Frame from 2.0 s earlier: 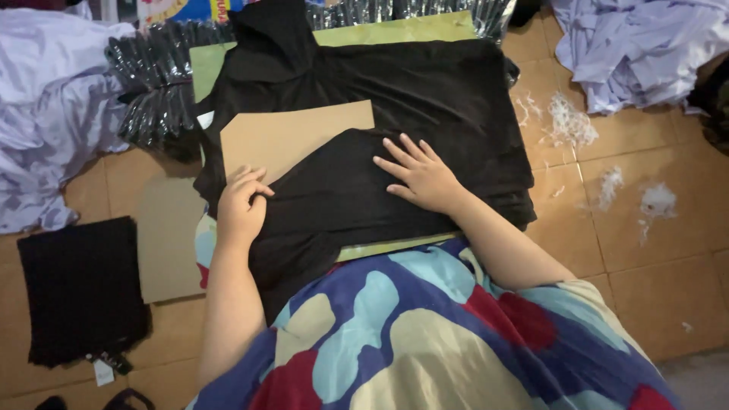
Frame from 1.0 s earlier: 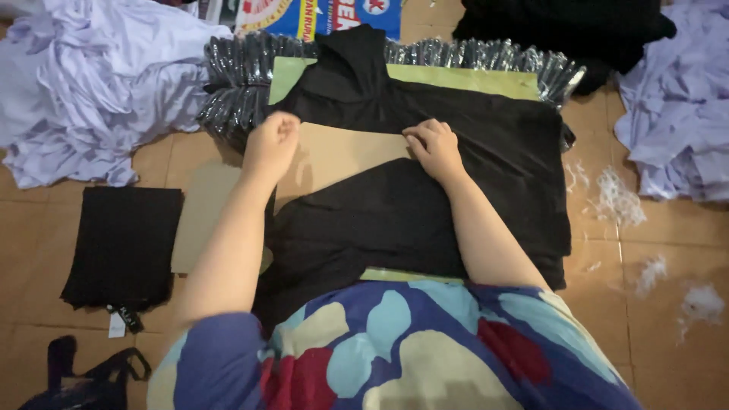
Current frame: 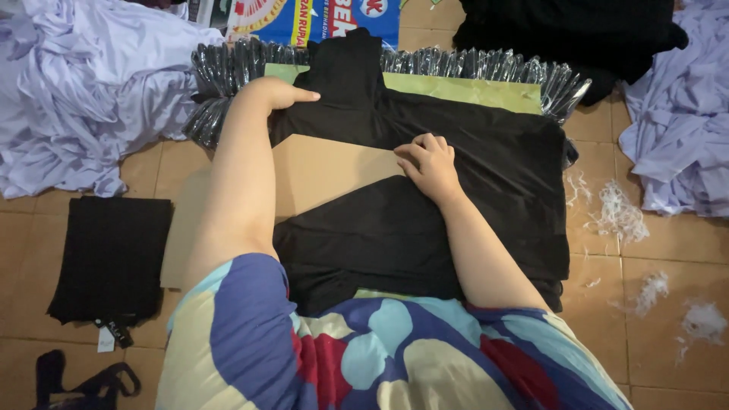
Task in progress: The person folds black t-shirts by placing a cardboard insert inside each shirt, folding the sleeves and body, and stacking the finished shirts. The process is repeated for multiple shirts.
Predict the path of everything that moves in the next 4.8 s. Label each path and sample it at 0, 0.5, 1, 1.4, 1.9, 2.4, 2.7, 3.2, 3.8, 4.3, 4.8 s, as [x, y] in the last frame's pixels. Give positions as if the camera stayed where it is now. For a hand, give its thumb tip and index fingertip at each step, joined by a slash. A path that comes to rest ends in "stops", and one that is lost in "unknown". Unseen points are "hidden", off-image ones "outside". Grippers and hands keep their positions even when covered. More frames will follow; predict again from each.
black t-shirt: [410, 184] [401, 187] [396, 191] [393, 191] [395, 195] [399, 193] [403, 197] [406, 193] [407, 193] [409, 194] [397, 191]
left hand: [321, 95]/[284, 96] [319, 103]/[309, 106] [296, 192]/[293, 189] [295, 194]/[289, 191] [296, 196]/[291, 194] [296, 196]/[289, 193] [293, 194]/[279, 209] [294, 195]/[287, 203] [294, 195]/[286, 204] stops
right hand: [400, 161]/[396, 151] [399, 165]/[412, 118] [431, 167]/[425, 155] [572, 176]/[568, 175] [530, 194]/[534, 180] [510, 193]/[510, 195] [507, 225]/[516, 224] [537, 187]/[548, 179] [556, 171]/[579, 158] [459, 185]/[476, 156] [501, 148]/[516, 124]

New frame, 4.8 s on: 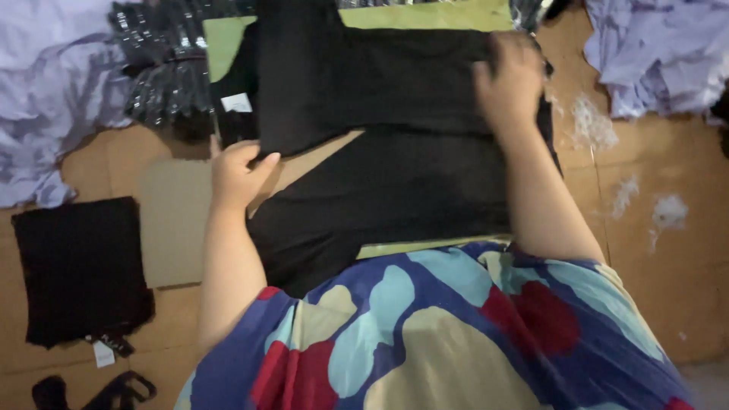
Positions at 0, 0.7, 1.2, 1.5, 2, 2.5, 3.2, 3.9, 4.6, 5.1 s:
black t-shirt: [382, 131] [355, 137] [364, 158] [377, 155] [392, 145] [395, 136] [403, 134] [374, 144] [325, 163] [322, 160]
left hand: [274, 153]/[261, 168] [269, 153]/[266, 143] [273, 176]/[277, 165] [264, 180]/[278, 176] [292, 154]/[275, 105] [394, 176]/[375, 122] [478, 170]/[475, 116] [479, 138]/[476, 127] [258, 170]/[271, 167] [255, 172]/[257, 163]
right hand: [480, 66]/[493, 36] [364, 1]/outside [609, 290]/[582, 301] [614, 209]/[586, 217] [499, 128]/[508, 95] [498, 121]/[521, 98] [536, 109]/[540, 103] [492, 140]/[478, 128] [444, 170]/[430, 155] [395, 144]/[398, 137]

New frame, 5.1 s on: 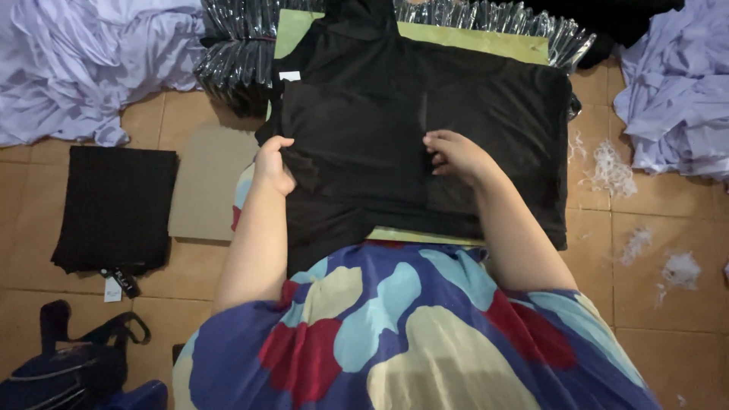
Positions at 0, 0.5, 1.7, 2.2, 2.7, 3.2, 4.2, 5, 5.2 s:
black t-shirt: [355, 142] [429, 147] [447, 144] [447, 147] [462, 147] [396, 169] [107, 205] [93, 211] [93, 211]
left hand: [295, 138]/[296, 135] [372, 141]/[364, 111] [426, 137]/[425, 101] [393, 167]/[393, 128] [420, 213]/[436, 201] [293, 185]/[305, 172] [76, 245]/[95, 256] [203, 220]/[172, 235] [207, 223]/[184, 241]
right hand: [424, 140]/[427, 138] [487, 142]/[494, 118] [462, 172]/[490, 139] [523, 160]/[537, 145] [506, 166]/[517, 148] [449, 182]/[451, 152] [355, 151]/[333, 155] [349, 154]/[324, 160] [353, 157]/[328, 162]

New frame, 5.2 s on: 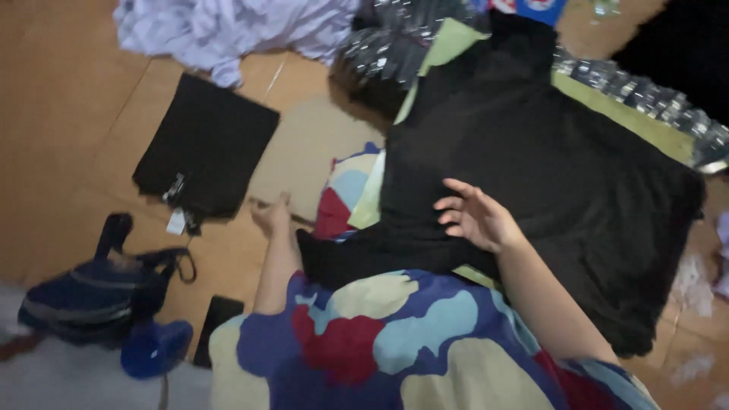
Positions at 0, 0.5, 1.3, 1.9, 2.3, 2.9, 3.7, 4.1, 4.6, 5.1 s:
brown cardboard insert: [302, 157] [284, 129] [450, 137] [648, 187] [484, 138] [475, 144] [483, 150] stops
brown cardboard insert: hidden hidden [332, 141] [279, 151] [301, 155] [304, 147] stops
black t-shirt: [530, 177] [530, 177] [530, 177] [530, 177] [530, 177] [536, 199] [527, 204] [533, 198] [529, 205] [522, 202]
left hand: [286, 190]/[257, 199] [245, 170]/[242, 188] [372, 166]/[374, 168] [245, 191]/[237, 193] [270, 193]/[228, 180] [390, 205]/[377, 199] [409, 220]/[373, 212] [389, 201]/[375, 196] [403, 244]/[373, 249] [410, 197]/[393, 215]
right hand: [478, 189]/[446, 182] [473, 200]/[440, 189] [493, 202]/[489, 197] [554, 202]/[568, 208] [482, 209]/[470, 186] [484, 214]/[468, 196] [454, 260]/[468, 231] [545, 263]/[538, 251] [665, 345]/[668, 326] [667, 280]/[668, 287]

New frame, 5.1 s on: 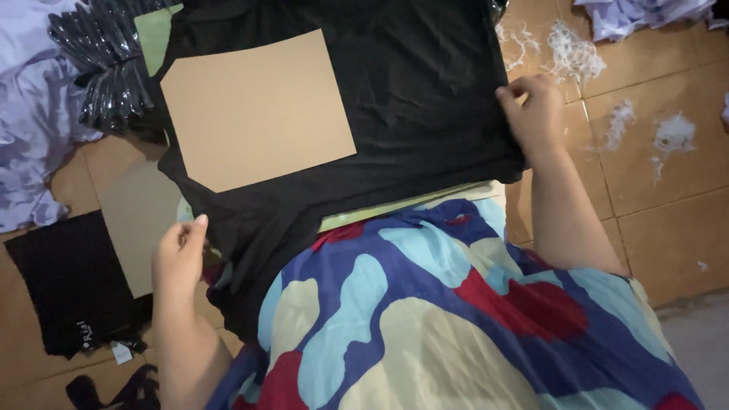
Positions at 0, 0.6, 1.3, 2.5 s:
left hand: [200, 219]/[206, 242] [203, 203]/[201, 229] [234, 213]/[193, 200] [164, 46]/[158, 34]
right hand: [502, 91]/[508, 97] [516, 86]/[511, 107] [526, 119]/[523, 133] outside/[491, 7]

